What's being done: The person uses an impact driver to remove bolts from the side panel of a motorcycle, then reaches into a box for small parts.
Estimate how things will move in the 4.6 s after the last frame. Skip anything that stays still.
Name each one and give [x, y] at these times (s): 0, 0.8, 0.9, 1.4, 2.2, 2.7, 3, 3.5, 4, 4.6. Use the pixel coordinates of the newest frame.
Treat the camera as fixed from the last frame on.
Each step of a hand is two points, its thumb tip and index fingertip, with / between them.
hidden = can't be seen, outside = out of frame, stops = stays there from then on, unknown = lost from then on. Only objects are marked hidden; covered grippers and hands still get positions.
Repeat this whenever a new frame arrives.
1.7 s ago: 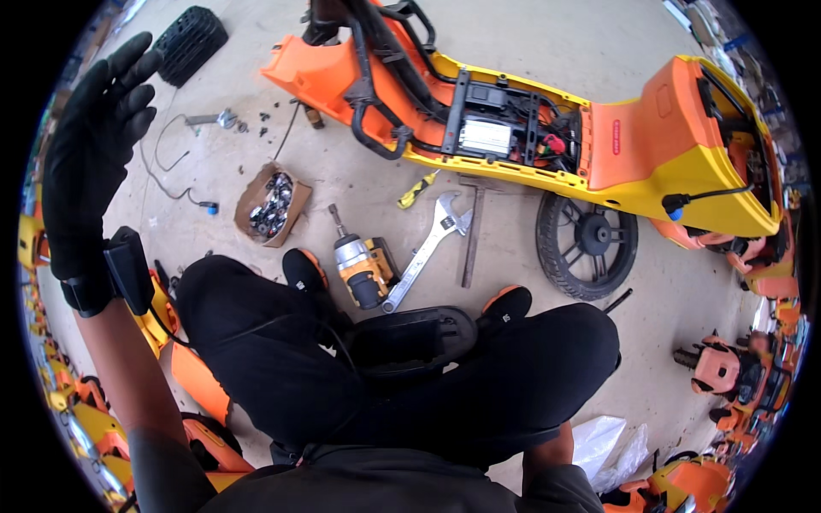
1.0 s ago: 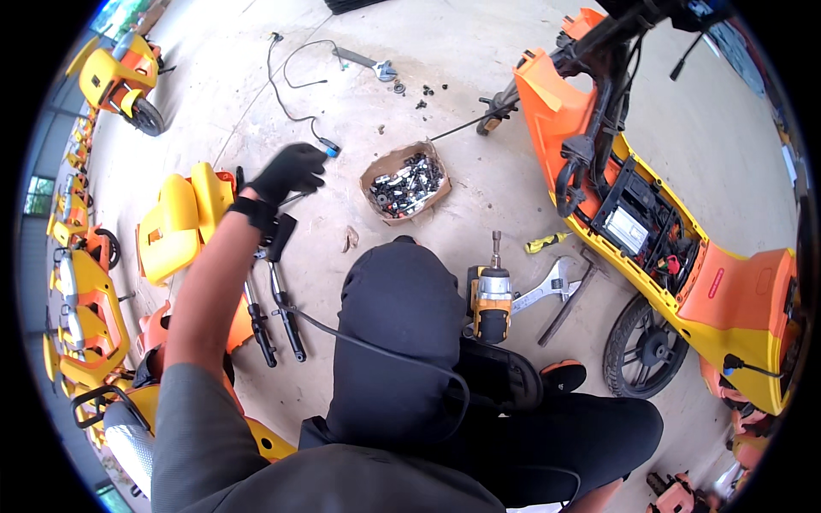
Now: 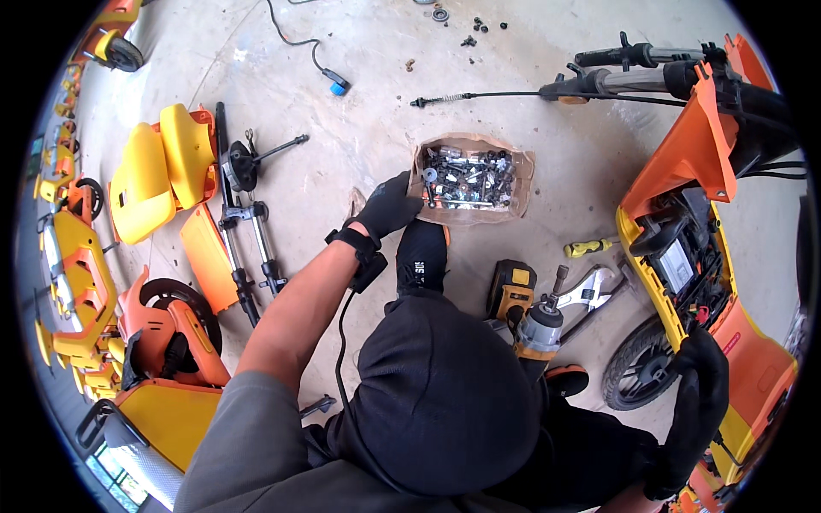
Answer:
left hand: [415, 200]/[417, 186] [464, 178]/[459, 173] [463, 176]/[460, 172] [467, 183]/[467, 177] [500, 169]/[496, 165] [470, 193]/[473, 181] [473, 185]/[474, 177] [452, 184]/[451, 190] [472, 166]/[472, 163] [468, 156]/[460, 157]
right hand: [692, 377]/[698, 340] [591, 413]/[603, 370] [591, 410]/[601, 368] [585, 408]/[598, 368] [581, 403]/[589, 371] [579, 403]/[589, 366] stops

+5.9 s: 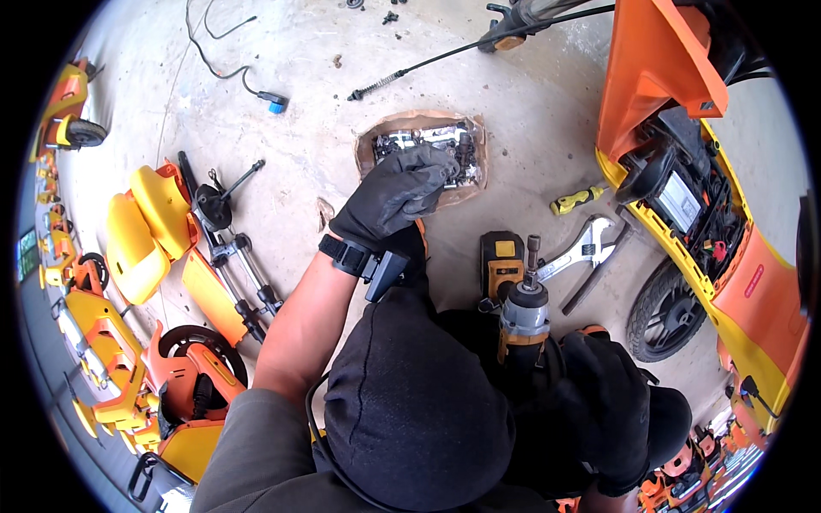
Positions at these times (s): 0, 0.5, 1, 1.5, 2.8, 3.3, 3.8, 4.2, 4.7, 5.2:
handful of small dark screws: [434, 172] [433, 194] hidden hidden [427, 173] hidden hidden hidden hidden hidden
left hand: [432, 173]/[449, 166] [434, 188]/[450, 190] [419, 188]/[425, 190] [435, 158]/[424, 157] [409, 135]/[457, 145] [396, 152]/[398, 149] [414, 186]/[405, 177] [417, 181]/[403, 164] [422, 174]/[415, 167] [420, 145]/[409, 148]

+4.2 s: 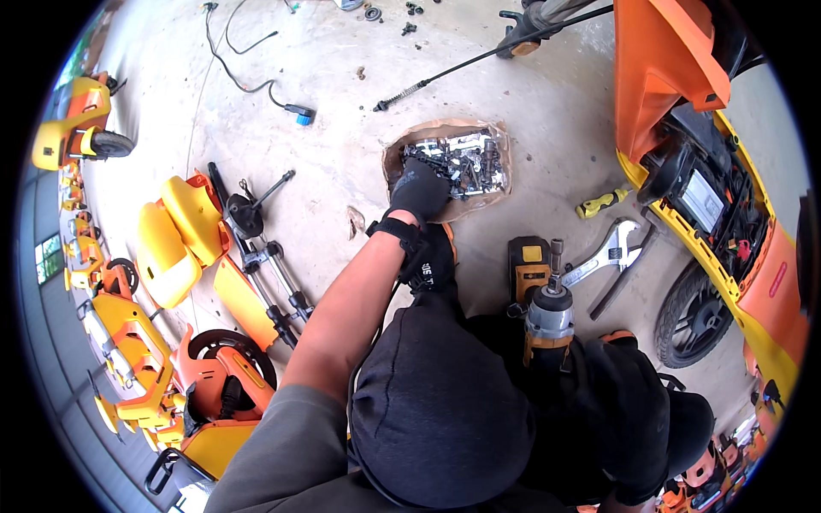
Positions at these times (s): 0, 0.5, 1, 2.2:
left hand: [442, 189]/[428, 172] [446, 182]/[439, 175] [443, 153]/[432, 157] [273, 71]/[337, 97]
right hand: [584, 398]/[601, 351] [581, 399]/[596, 351] [581, 398]/[599, 350] [667, 512]/[701, 491]

